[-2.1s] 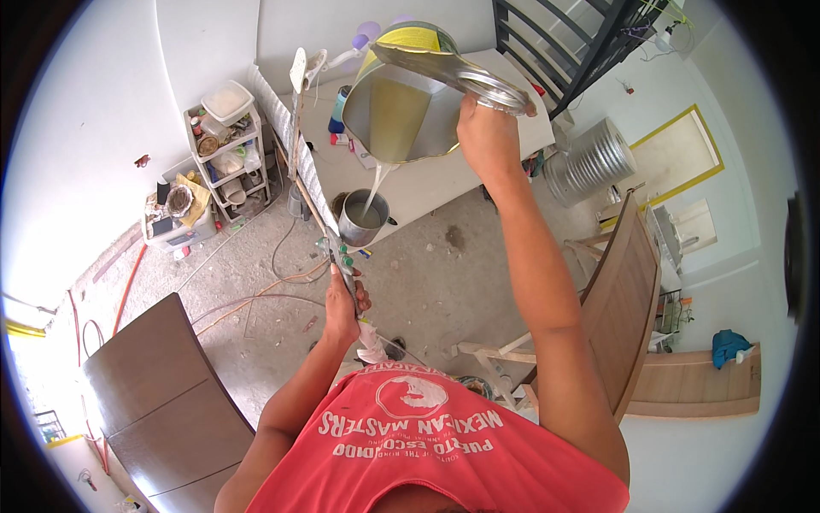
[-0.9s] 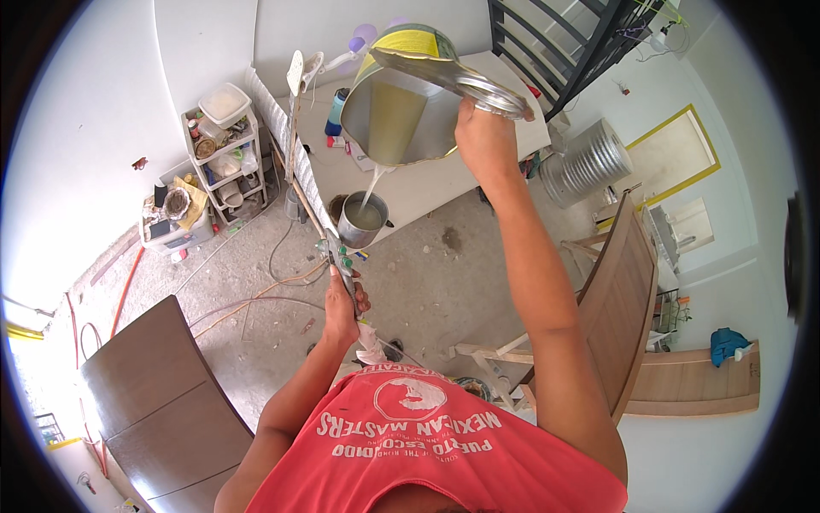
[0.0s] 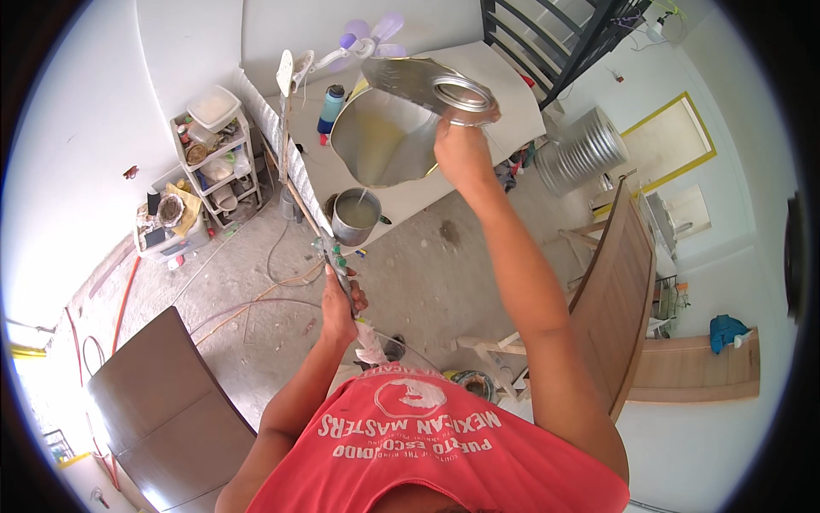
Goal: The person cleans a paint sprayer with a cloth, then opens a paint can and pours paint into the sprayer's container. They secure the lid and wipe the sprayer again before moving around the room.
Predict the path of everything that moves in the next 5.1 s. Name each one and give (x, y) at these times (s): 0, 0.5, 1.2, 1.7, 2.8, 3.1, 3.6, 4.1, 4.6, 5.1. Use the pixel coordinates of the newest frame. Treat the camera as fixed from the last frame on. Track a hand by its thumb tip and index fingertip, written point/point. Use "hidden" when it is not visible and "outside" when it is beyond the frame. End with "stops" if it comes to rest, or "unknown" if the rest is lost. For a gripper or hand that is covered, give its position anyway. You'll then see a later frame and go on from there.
yellow paint can with hinged cut lid: (391, 128) (402, 173) (448, 234) (444, 185) (458, 131) (458, 136) (403, 158) (359, 169) (363, 166) (362, 162)
metal spray gun with paint cup: (343, 237) (312, 227) (207, 213) (235, 210) (288, 216) (283, 217) (295, 227) (310, 272) (298, 285) (299, 288)
left hand: (326, 268)/(352, 276) (301, 254)/(321, 260) (211, 243)/(225, 240) (247, 238)/(257, 234) (304, 231)/(307, 228) (300, 238)/(306, 229) (316, 245)/(322, 232) (333, 283)/(338, 272) (321, 304)/(329, 289) (321, 306)/(330, 291)
right hand: (444, 119)/(447, 118) (439, 183)/(434, 197) (474, 250)/(466, 260) (458, 200)/(449, 207) (466, 142)/(461, 145) (468, 149)/(465, 153) (419, 163)/(416, 173) (373, 164)/(377, 175) (385, 134)/(394, 121) (365, 169)/(362, 153)

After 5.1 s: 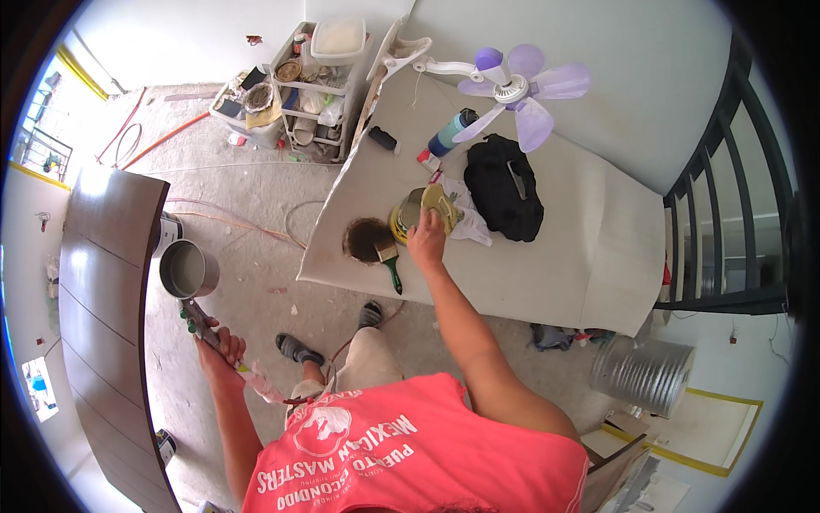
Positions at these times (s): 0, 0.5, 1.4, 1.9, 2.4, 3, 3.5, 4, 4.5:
yellow paint can with hinged cut lid: (420, 215) (423, 212) (357, 263) (357, 263) (357, 263) hidden hidden hidden hidden
metal spray gun with paint cup: (191, 294) (187, 294) (159, 293) (134, 307) (116, 365) (159, 489) outside outside outside
left hand: (193, 327)/(214, 322) (192, 332)/(214, 325) (168, 329)/(186, 321) (156, 342)/(166, 332) (141, 394)/(152, 386) (184, 501)/(178, 484) outside outside outside
right hand: (415, 227)/(427, 208) (403, 229)/(411, 213) (249, 351)/(257, 338) (138, 354)/(154, 339) (146, 399)/(139, 372) (212, 399)/(200, 389) (198, 432)/(192, 419) (196, 503)/(193, 500) outside

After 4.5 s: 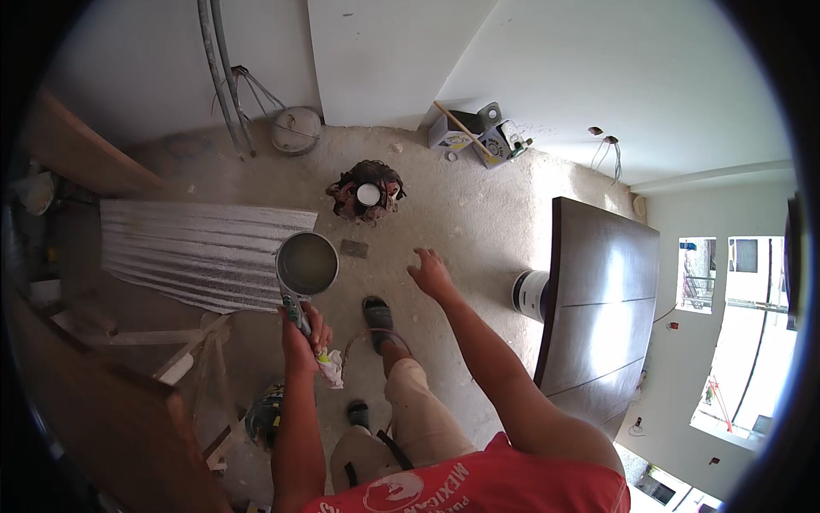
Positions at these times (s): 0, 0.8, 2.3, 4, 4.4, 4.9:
metal spray gun with paint cup: (301, 286) (327, 270) outside outside outside outside
round metal spray cup lid: (368, 195) (395, 175) outside outside hidden hidden
left hand: (277, 303)/(312, 312) (303, 281)/(333, 293) outside outside outside outside
right hand: (411, 267)/(418, 248) (384, 187)/(400, 165) outside outside outside outside

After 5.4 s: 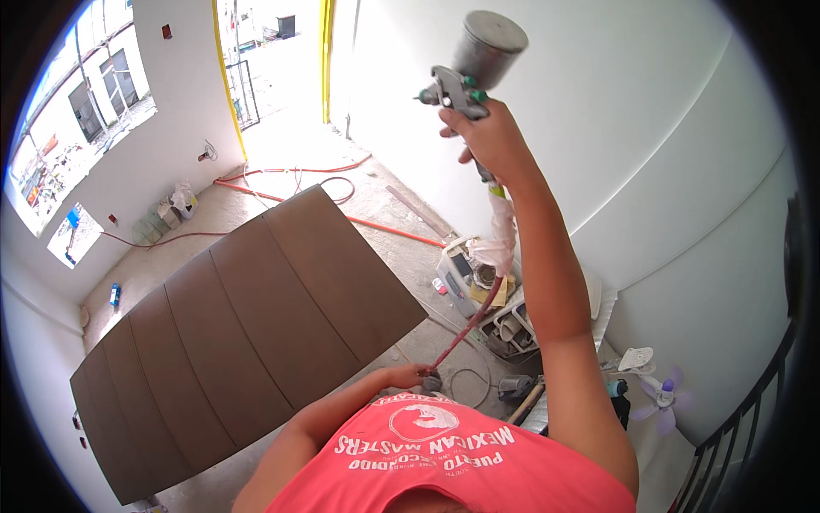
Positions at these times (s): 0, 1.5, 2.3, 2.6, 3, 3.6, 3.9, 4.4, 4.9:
metal spray gun with paint cup: (469, 80) (513, 84) (514, 222) (512, 257) (524, 256) (519, 265) (522, 286) (494, 362) outside
round metal spray cup lid: (496, 31) (524, 48) (514, 197) (507, 234) (521, 233) (516, 237) (521, 262) (487, 343) outside
left hand: (423, 382)/(435, 370) (498, 297)/(490, 287) (524, 218)/(509, 192) (517, 262)/(505, 243) (532, 260)/(525, 240) (523, 266)/(520, 248) (528, 289)/(524, 261) (497, 374)/(476, 331) outside/(306, 507)
right hand: (443, 110)/(446, 112) (507, 113)/(500, 109) (514, 246)/(512, 236) (519, 283)/(514, 273) (530, 285)/(523, 270) (558, 301)/(565, 279) (560, 318)/(559, 304) (505, 350)/(498, 337) (411, 420)/(393, 410)

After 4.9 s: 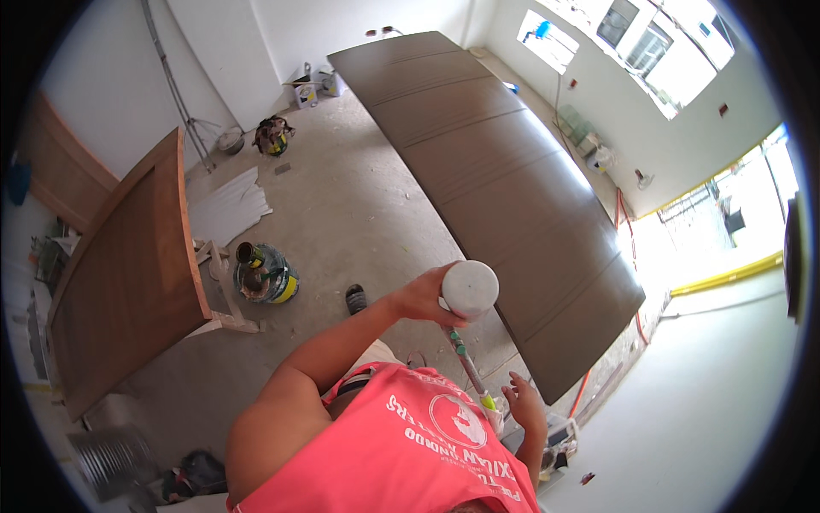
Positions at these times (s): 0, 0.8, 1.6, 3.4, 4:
metal spray gun with paint cup: (461, 318) (228, 118) (230, 125) (236, 108) (234, 120)
round metal spray cup lid: (470, 287) (218, 102) (216, 124) (227, 105) (229, 120)
frayed pink and black rag: (272, 133) (272, 133) (272, 133) (254, 119) (244, 94)
left hand: (464, 328)/(478, 276) (228, 114)/(225, 103) (228, 122)/(220, 124) (237, 105)/(230, 106) (240, 116)/(234, 118)
right hand: (505, 390)/(513, 374) (364, 175)/(368, 169) (293, 118)/(295, 119) (252, 107)/(247, 102) (236, 89)/(240, 90)

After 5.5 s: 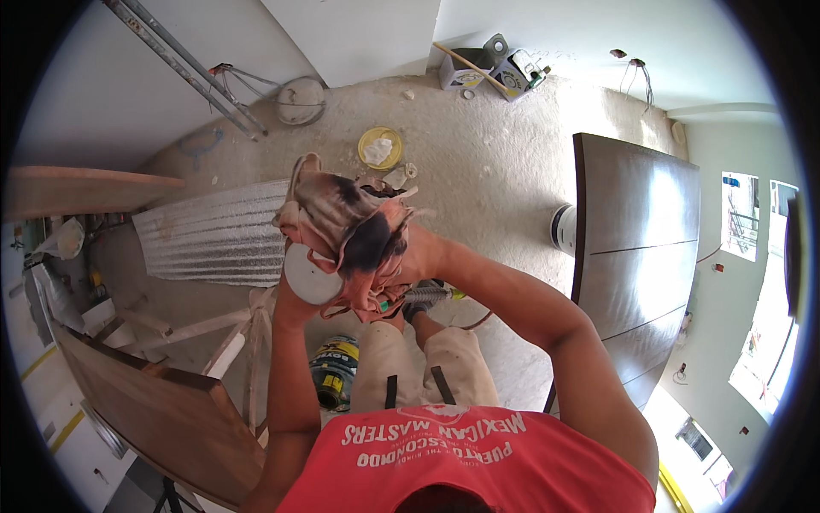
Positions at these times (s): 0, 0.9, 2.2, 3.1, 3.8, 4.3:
metal spray gun with paint cup: (327, 287) (340, 285) (365, 276) (315, 257) (312, 239) (315, 236)
round metal spray cup lid: (311, 273) (294, 266) (345, 262) (288, 260) (295, 240) (288, 237)
frayed pink and black rag: (351, 237) (399, 211) (339, 199) (354, 149) (386, 134) (370, 125)
left hand: (343, 283)/(329, 243) (340, 296)/(304, 227) (365, 278)/(329, 225) (318, 270)/(283, 221) (317, 249)/(289, 205) (317, 247)/(290, 200)
right hand: (371, 283)/(353, 255) (401, 227)/(393, 204) (388, 171)/(381, 168) (390, 153)/(394, 151) (469, 56)/(452, 63) (370, 136)/(384, 135)

